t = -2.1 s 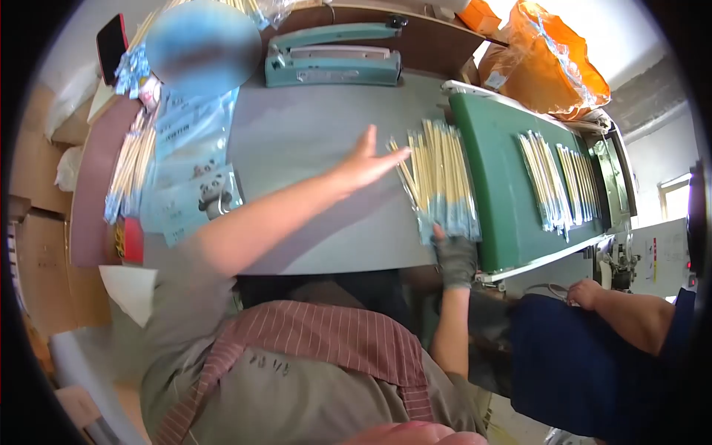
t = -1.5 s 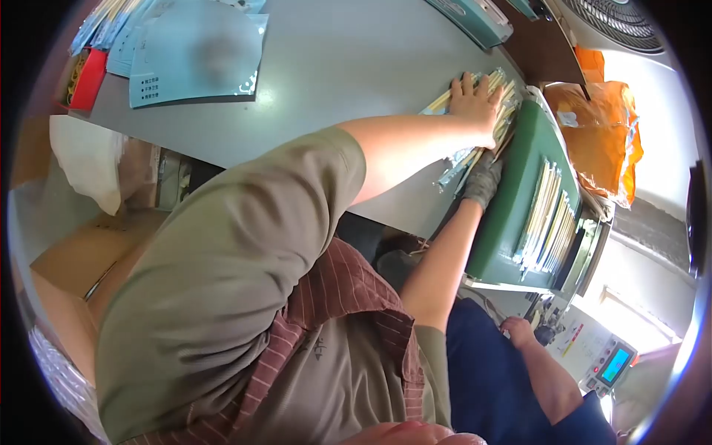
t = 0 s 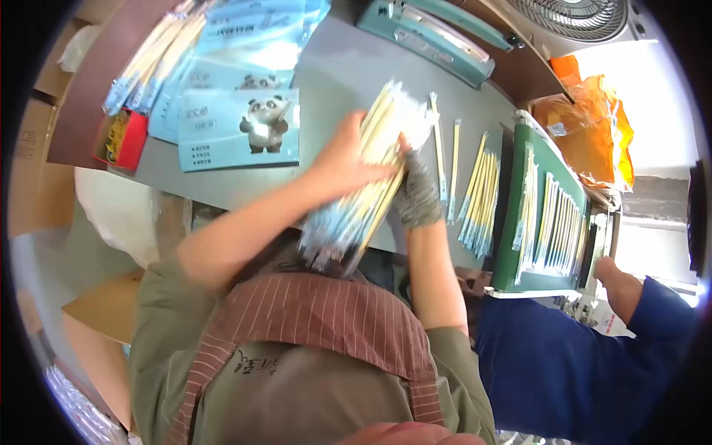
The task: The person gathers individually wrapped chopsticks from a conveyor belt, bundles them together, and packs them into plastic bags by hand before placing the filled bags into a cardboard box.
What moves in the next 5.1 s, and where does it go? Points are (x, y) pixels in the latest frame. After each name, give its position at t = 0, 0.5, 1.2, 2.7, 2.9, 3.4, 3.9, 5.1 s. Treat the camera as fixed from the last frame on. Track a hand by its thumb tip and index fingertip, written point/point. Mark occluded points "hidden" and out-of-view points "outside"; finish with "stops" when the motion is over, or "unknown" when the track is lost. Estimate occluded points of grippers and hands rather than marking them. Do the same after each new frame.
bundle of wrapped chopsticks: (367, 178) (417, 137) (371, 231) (340, 240) (334, 232) (343, 224) (353, 177) (339, 134)
blue panda-print plastic bag: (243, 95) (243, 95) (243, 95) (297, 121) (282, 121) (367, 187) (363, 160) (345, 139)
left hand: (391, 163)/(375, 116) (436, 215)/(427, 96) (371, 282)/(385, 253) (335, 202)/(335, 193) (323, 180)/(326, 169) (371, 316)/(393, 314) (321, 242)/(332, 184) (374, 265)/(391, 247)
right hand: (402, 137)/(388, 127) (462, 223)/(490, 110) (408, 206)/(372, 172) (378, 214)/(354, 208) (360, 199)/(343, 197) (350, 260)/(344, 246) (375, 216)/(409, 173) (460, 259)/(487, 244)

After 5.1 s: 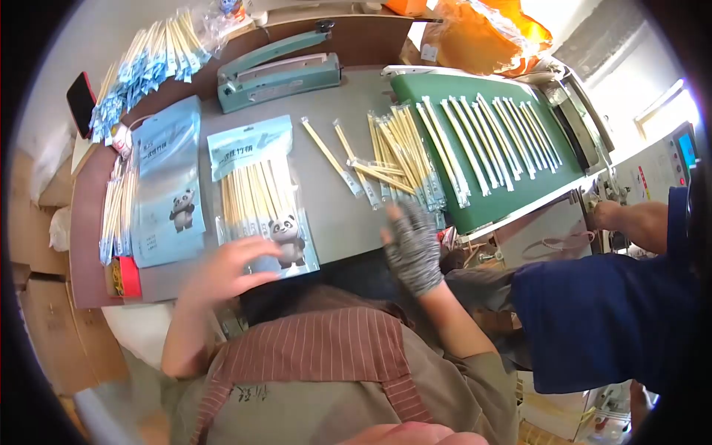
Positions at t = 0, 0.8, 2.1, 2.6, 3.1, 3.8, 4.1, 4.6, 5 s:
bundle of wrapped chopsticks: (400, 158) (372, 132) (333, 139) (330, 145) (334, 146) (351, 160) (347, 169) (350, 124) (333, 245)
left hand: (274, 275)/(280, 255) (387, 143)/(353, 106) (325, 127)/(294, 108) (329, 126)/(297, 108) (334, 140)/(309, 110) (330, 117)/(297, 122) (350, 127)/(338, 124) (350, 155)/(315, 81) (345, 255)/(357, 217)
right hand: (387, 230)/(396, 202) (356, 198)/(382, 154) (352, 130)/(373, 123) (341, 147)/(356, 137) (511, 140)/(518, 143) (386, 128)/(405, 129) (358, 118)/(347, 131) (344, 133)/(366, 74) (320, 186)/(326, 119)

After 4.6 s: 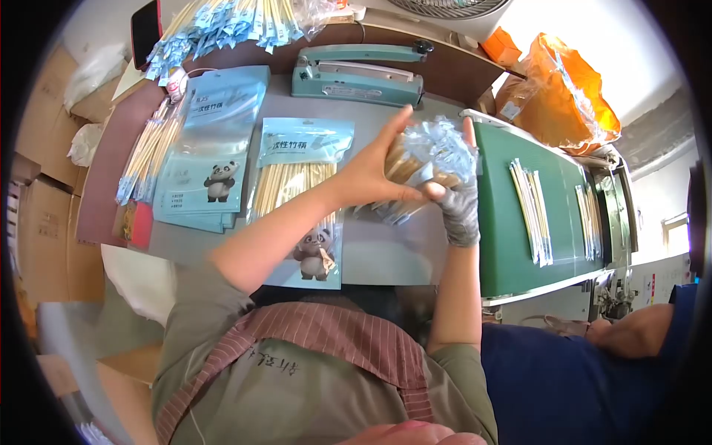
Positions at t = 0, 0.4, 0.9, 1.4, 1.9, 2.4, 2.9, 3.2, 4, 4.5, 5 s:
bundle of wrapped chopsticks: (428, 167) (371, 284) (315, 298) (318, 291) (323, 309) (320, 281) (318, 261) (312, 213) (327, 157) (344, 120) (334, 152)
blue panda-print plastic bag: (211, 145) (211, 145) (208, 154) (207, 154) (277, 163) (281, 179) (324, 238) (323, 175) (335, 139) (353, 108) (352, 94)
left hand: (422, 200)/(410, 111) (387, 297)/(405, 259) (197, 180)/(188, 181) (193, 197)/(193, 194) (295, 226)/(297, 221) (312, 254)/(318, 242) (295, 332)/(289, 283) (275, 188)/(278, 170) (270, 132)/(279, 128) (281, 89)/(298, 80) outside/(273, 13)
right hand: (432, 184)/(461, 122) (403, 239)/(417, 161) (320, 225)/(311, 237) (330, 220)/(320, 227) (342, 239)/(326, 242) (317, 204)/(312, 196) (340, 318)/(342, 288) (349, 188)/(357, 192) (381, 156)/(376, 137) (428, 125)/(413, 110) (433, 41)/(429, 22)

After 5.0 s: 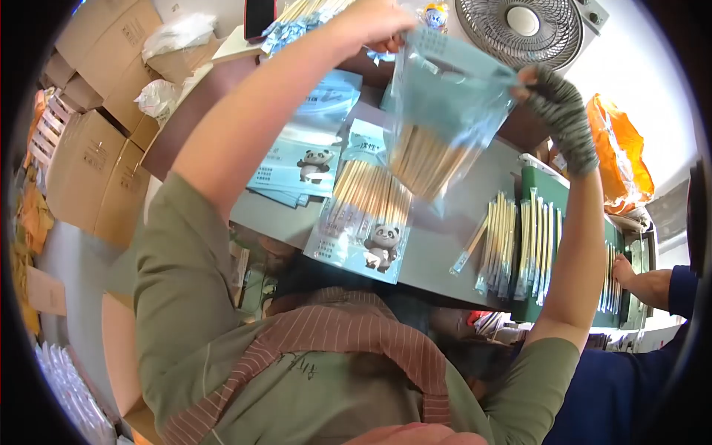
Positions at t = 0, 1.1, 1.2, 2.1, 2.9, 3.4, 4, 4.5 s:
bundle of wrapped chopsticks: (367, 200) (398, 211) (395, 254) (175, 337) hidden hidden hidden hidden
blue panda-print plastic bag: (365, 200) (397, 218) (390, 257) (175, 344) hidden hidden hidden hidden
bundle of wrapped chopsticks: (432, 156) (388, 209) (385, 254) (169, 338) hidden hidden hidden hidden
blue panda-print plastic bag: (445, 117) (394, 231) (393, 263) (179, 344) hidden hidden hidden hidden
bundle of wrapped chopsticks: (497, 245) (497, 245) (497, 245) hidden (498, 231) (447, 187) (449, 199) (464, 218)
left hand: (413, 22)/(403, 35) (384, 275)/(386, 263) (396, 353)/(389, 348) (168, 345)/(172, 343) (448, 268)/(440, 230) (443, 202)/(447, 160) (429, 205)/(432, 168) (454, 218)/(447, 186)
right hand: (518, 90)/(518, 76) (447, 230)/(419, 220) (441, 242)/(413, 231) (145, 316)/(143, 301) (477, 271)/(498, 257) (503, 289)/(514, 268) (598, 270)/(606, 278) (469, 238)/(497, 224)

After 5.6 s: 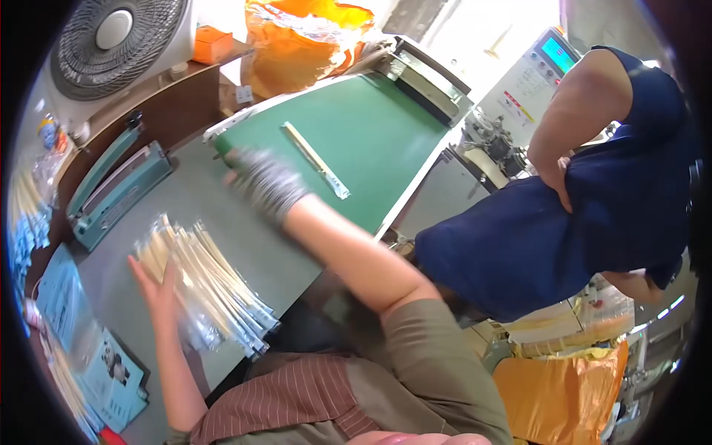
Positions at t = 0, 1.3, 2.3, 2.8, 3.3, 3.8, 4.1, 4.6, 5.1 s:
bundle of wrapped chopsticks: (206, 287) (196, 324) (201, 356) (208, 372) (231, 370) (261, 388) (253, 380) (250, 390) (207, 347)
blue panda-print plastic bag: (89, 339) (89, 339) (89, 339) (89, 335) (82, 333) (109, 331) (159, 294) (180, 307) (180, 299)
left hand: (164, 261)/(135, 257) (194, 315)/(151, 290) (194, 360)/(211, 337) (107, 388)/(104, 385) (80, 364)/(77, 367) (155, 340)/(146, 335) (197, 338)/(189, 318) (225, 377)/(230, 364) (192, 356)/(172, 333)
right hand: (232, 181)/(234, 158) (169, 307)/(169, 296) (149, 325)/(136, 300) (166, 336)/(160, 334) (192, 327)/(182, 328) (222, 345)/(208, 345) (209, 335)/(199, 338) (231, 368)/(218, 358) (212, 341)/(202, 300)

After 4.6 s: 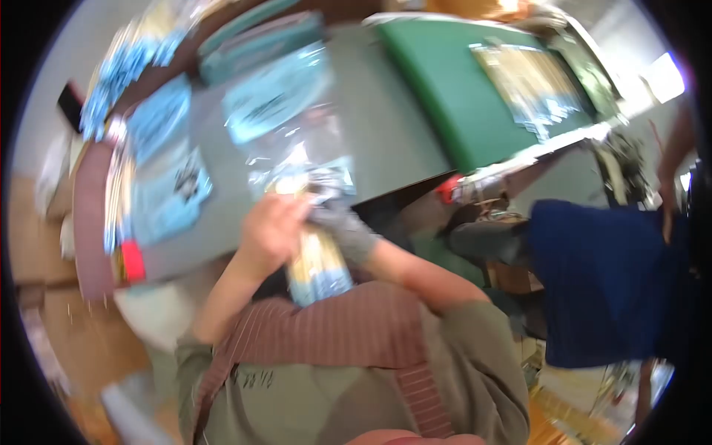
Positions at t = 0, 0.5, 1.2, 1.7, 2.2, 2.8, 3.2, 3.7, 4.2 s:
bundle of wrapped chopsticks: (309, 245) (292, 187) (293, 188) (235, 96) (220, 114) (250, 200) (193, 440) (296, 430) outside
blue panda-print plastic bag: (289, 128) (291, 135) (288, 153) (234, 70) (224, 103) (250, 200) (195, 440) (296, 430) outside
left hand: (294, 213)/(309, 197) (270, 192)/(262, 165) (245, 237)/(254, 206) (143, 77)/(160, 50) (135, 118)/(154, 108) (219, 280)/(249, 248) outside/(207, 444) (307, 433)/(311, 433) (254, 417)/(254, 433)
right hand: (306, 209)/(298, 198) (303, 173)/(314, 134) (321, 201)/(315, 177) (290, 9)/(266, 1) (289, 54)/(272, 34) (301, 211)/(305, 207) (207, 426)/(195, 422) (214, 413)/(209, 422) (213, 418)/(207, 428)

